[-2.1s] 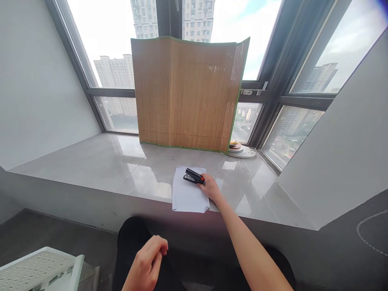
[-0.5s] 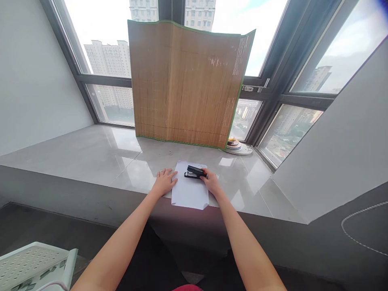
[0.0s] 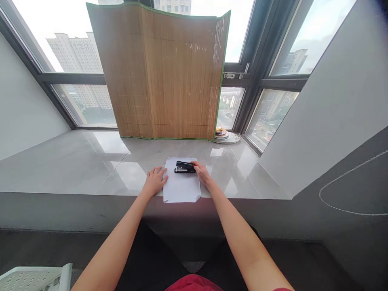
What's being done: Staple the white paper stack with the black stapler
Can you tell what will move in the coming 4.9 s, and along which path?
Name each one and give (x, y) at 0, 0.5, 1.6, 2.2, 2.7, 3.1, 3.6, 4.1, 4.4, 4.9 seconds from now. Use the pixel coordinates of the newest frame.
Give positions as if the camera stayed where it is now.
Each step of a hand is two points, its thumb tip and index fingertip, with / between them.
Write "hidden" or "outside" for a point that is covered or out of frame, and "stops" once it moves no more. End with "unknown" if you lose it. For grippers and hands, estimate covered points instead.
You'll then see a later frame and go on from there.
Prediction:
black stapler: (185, 167) (185, 167) (186, 166) (184, 167) (186, 166) (185, 165) (173, 166) (176, 163) (186, 164) (181, 165)
left hand: (166, 177)/(167, 170) (170, 174)/(171, 169) (174, 174)/(171, 167) (174, 175)/(170, 166) (174, 175)/(169, 166) (174, 173)/(170, 166) (148, 165)/(157, 158) (152, 167)/(157, 160) (154, 166)/(156, 165) (167, 161)/(171, 170)
right hand: (195, 167)/(188, 165) (196, 166)/(190, 164) (199, 170)/(194, 164) (191, 163)/(191, 160) (188, 170)/(187, 164) (183, 168)/(182, 164) (177, 167)/(171, 167) (179, 165)/(174, 162) (183, 167)/(184, 162) (177, 165)/(178, 164)

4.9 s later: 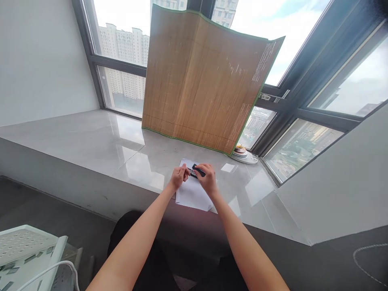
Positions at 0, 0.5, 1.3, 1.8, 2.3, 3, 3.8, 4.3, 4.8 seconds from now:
left hand: (187, 163)/(188, 173) (178, 159)/(187, 165) (184, 161)/(185, 167) (184, 161)/(184, 166) (178, 160)/(179, 159) (177, 156)/(181, 155) (179, 158)/(181, 157) (188, 164)/(190, 165) (191, 169)/(191, 170)
right hand: (196, 170)/(195, 169) (182, 172)/(176, 168) (231, 168)/(229, 167) (232, 169)/(230, 171) (229, 174)/(229, 177) (228, 173)/(228, 177) (226, 165)/(228, 173) (207, 175)/(210, 176) (207, 175)/(209, 177)

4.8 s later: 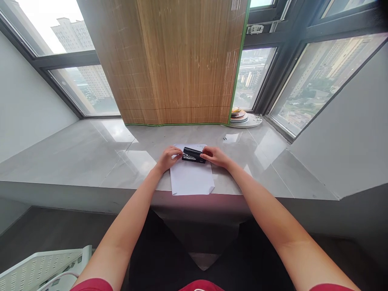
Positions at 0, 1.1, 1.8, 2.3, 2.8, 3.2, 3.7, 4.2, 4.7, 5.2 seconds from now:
black stapler: (193, 155) (193, 155) (193, 155) (193, 155) (194, 155) (195, 155) (195, 158) (196, 159) (216, 145) (214, 146)
white paper stack: (192, 171) (192, 171) (192, 171) (192, 171) (192, 171) (194, 174) (195, 177) (198, 178) (196, 177) (194, 180)
left hand: (182, 154)/(183, 155) (180, 152)/(181, 152) (181, 154)/(182, 154) (178, 155)/(181, 153) (179, 157)/(180, 150) (183, 158)/(181, 151) (186, 160)/(185, 152) (188, 161)/(188, 151) (185, 154)/(186, 148) (184, 152)/(185, 151)
right hand: (200, 155)/(204, 157) (200, 155)/(204, 158) (199, 155)/(204, 158) (200, 155)/(204, 158) (199, 161)/(202, 159) (198, 161)/(201, 159) (198, 163)/(196, 157) (196, 162)/(193, 153) (218, 147)/(216, 141) (209, 147)/(210, 147)

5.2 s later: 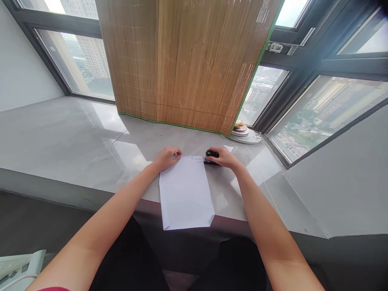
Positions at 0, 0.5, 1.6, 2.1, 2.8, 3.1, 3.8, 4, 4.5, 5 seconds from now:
white paper stack: (185, 191) (185, 195) (189, 197) (190, 197) (191, 198) (191, 197) (191, 197) (191, 197) (190, 196) (190, 194)
left hand: (179, 157)/(180, 157) (200, 167)/(206, 164) (198, 175)/(208, 167) stops
right hand: (207, 158)/(207, 157) (207, 157)/(204, 152) (204, 152)/(203, 153) (203, 152)/(203, 154) (203, 151)/(203, 155) (202, 152)/(202, 155) (202, 153)/(202, 156) (201, 155)/(202, 159) (213, 156)/(211, 151) (214, 153)/(214, 150)

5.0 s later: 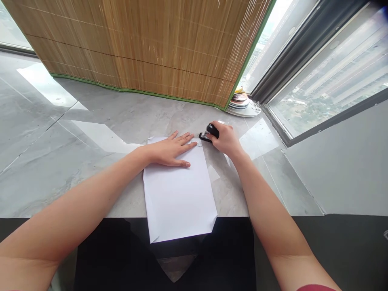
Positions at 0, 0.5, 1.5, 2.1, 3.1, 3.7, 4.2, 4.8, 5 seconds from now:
black stapler: (210, 133) (210, 132) (200, 146) (225, 152) stops
white paper stack: (180, 188) (179, 186) (199, 175) (221, 176) (221, 176) (221, 176) (218, 171) (163, 169) (141, 166)
right hand: (208, 135)/(208, 130) (212, 138)/(207, 129) (201, 150)/(200, 145) (262, 116)/(263, 129) (236, 131)/(243, 139) (217, 137)/(216, 131) (217, 135)/(214, 130) (168, 127)/(170, 123) (146, 123)/(146, 120)

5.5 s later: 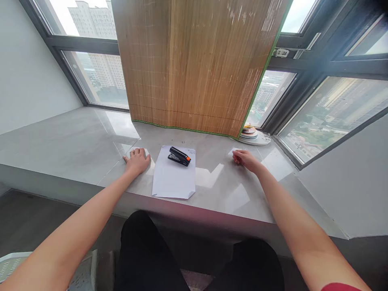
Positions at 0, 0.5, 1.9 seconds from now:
left hand: (148, 154)/(145, 151) (148, 154)/(144, 151) (168, 170)/(173, 168)
right hand: (232, 152)/(235, 158) (256, 162)/(258, 169) (258, 162)/(259, 169)

